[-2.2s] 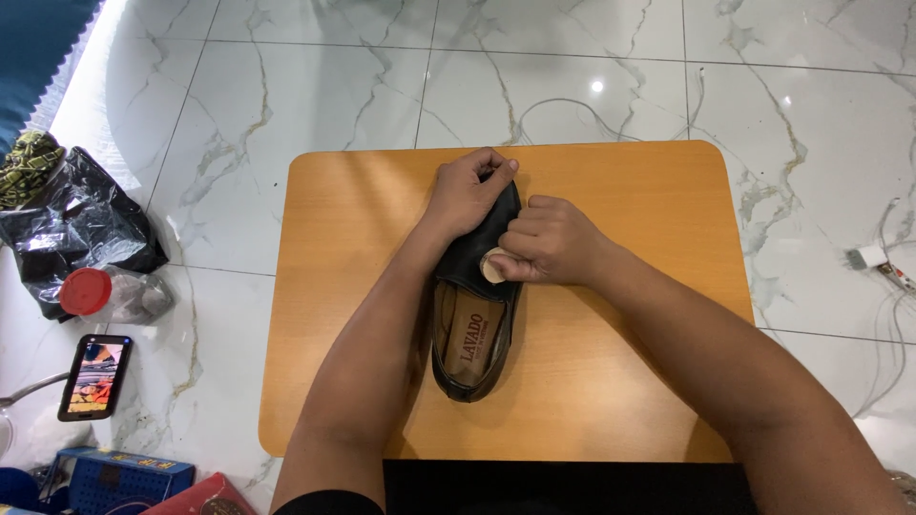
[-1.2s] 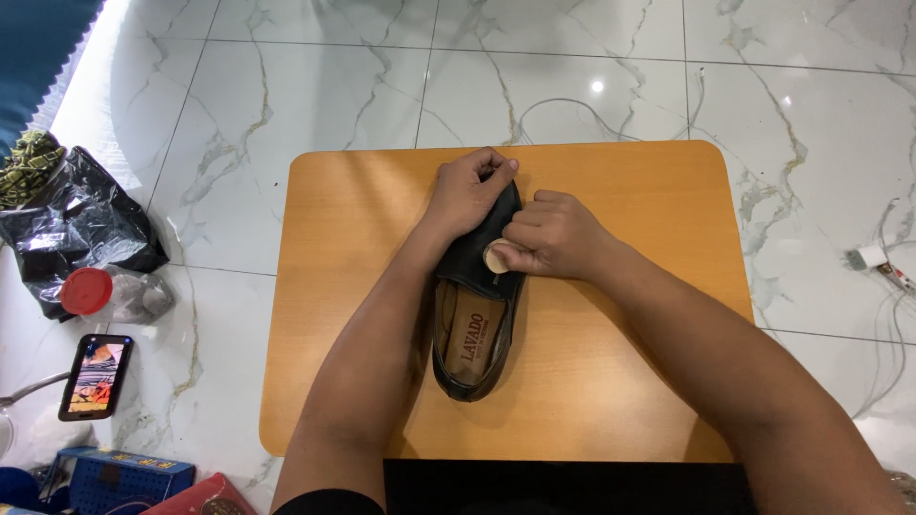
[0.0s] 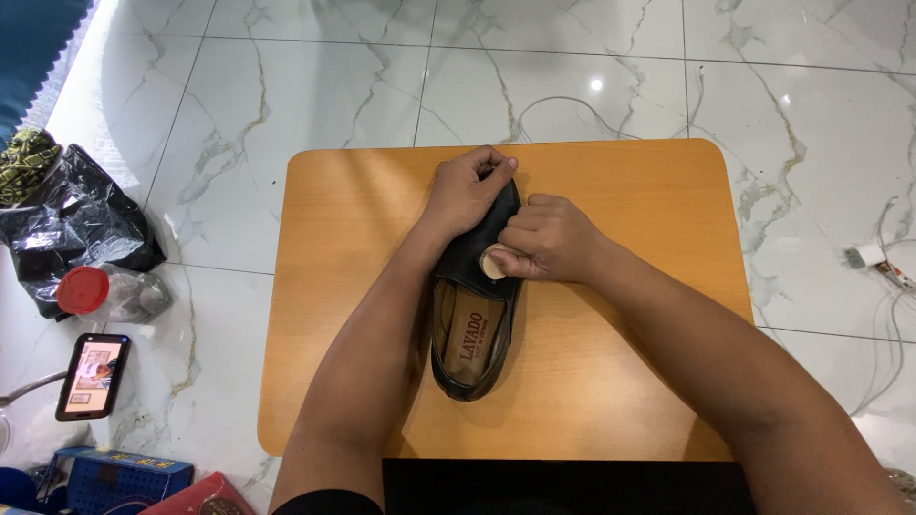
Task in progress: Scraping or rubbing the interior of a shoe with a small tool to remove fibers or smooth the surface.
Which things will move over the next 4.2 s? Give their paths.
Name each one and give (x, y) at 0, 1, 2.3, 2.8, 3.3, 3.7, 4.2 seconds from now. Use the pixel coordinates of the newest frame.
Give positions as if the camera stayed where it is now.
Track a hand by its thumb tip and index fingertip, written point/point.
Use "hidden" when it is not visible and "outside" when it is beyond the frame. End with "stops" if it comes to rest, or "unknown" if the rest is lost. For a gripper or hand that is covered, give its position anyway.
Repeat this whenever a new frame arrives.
right hand: (492, 249)/(512, 248) (482, 269)/(502, 262) (484, 265)/(506, 258) (480, 267)/(502, 262) (484, 262)/(507, 258) stops

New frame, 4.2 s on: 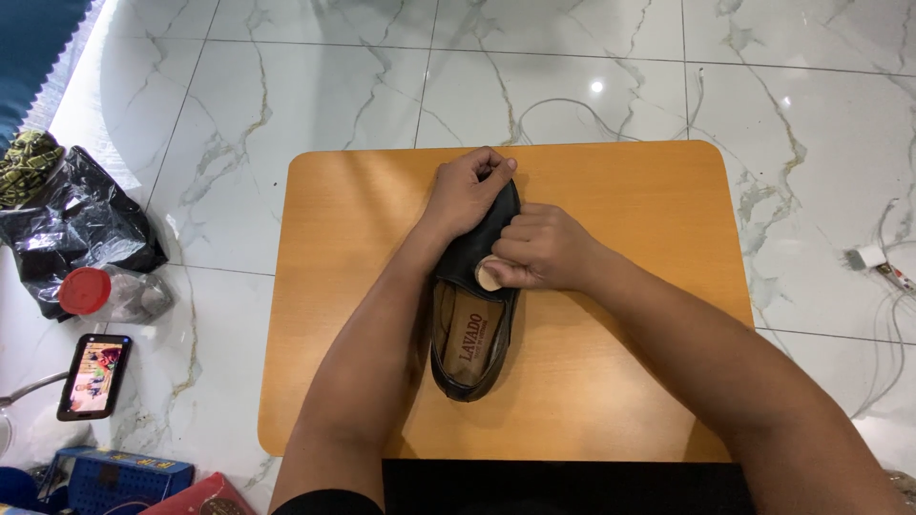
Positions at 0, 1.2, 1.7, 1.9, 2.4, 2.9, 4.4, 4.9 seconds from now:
small round beige polishing tool: (488, 273) (491, 272) (491, 269) stops
right hand: (485, 261)/(505, 260) (486, 260)/(507, 259) (488, 256)/(506, 257) (489, 254)/(506, 257) (489, 254)/(506, 256) (489, 251)/(506, 257) (493, 245)/(514, 242) (488, 251)/(511, 249)

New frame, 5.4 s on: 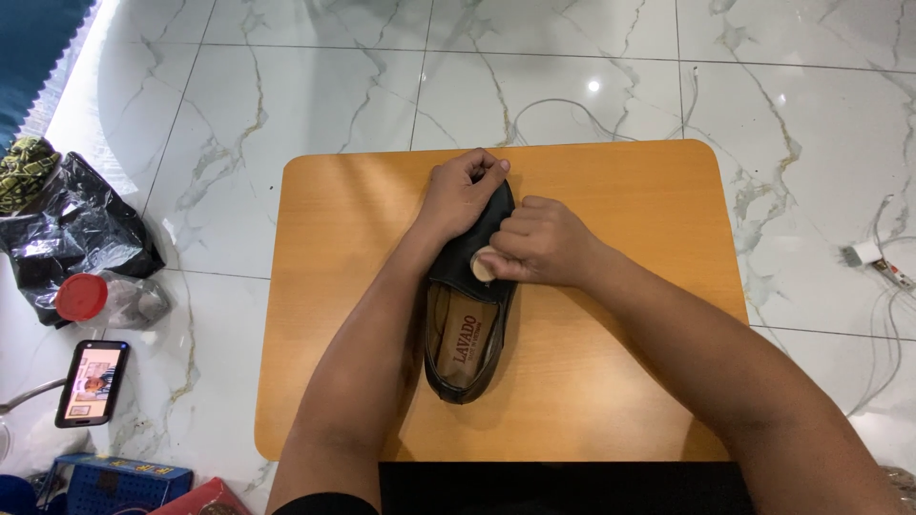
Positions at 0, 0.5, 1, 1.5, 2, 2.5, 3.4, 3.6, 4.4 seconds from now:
right hand: (480, 252)/(503, 250) (478, 259)/(501, 257) (480, 250)/(502, 249) (481, 255)/(501, 254) (481, 251)/(503, 249) (486, 244)/(508, 245) (484, 245)/(506, 249) (486, 243)/(505, 249) (470, 278)/(487, 252)

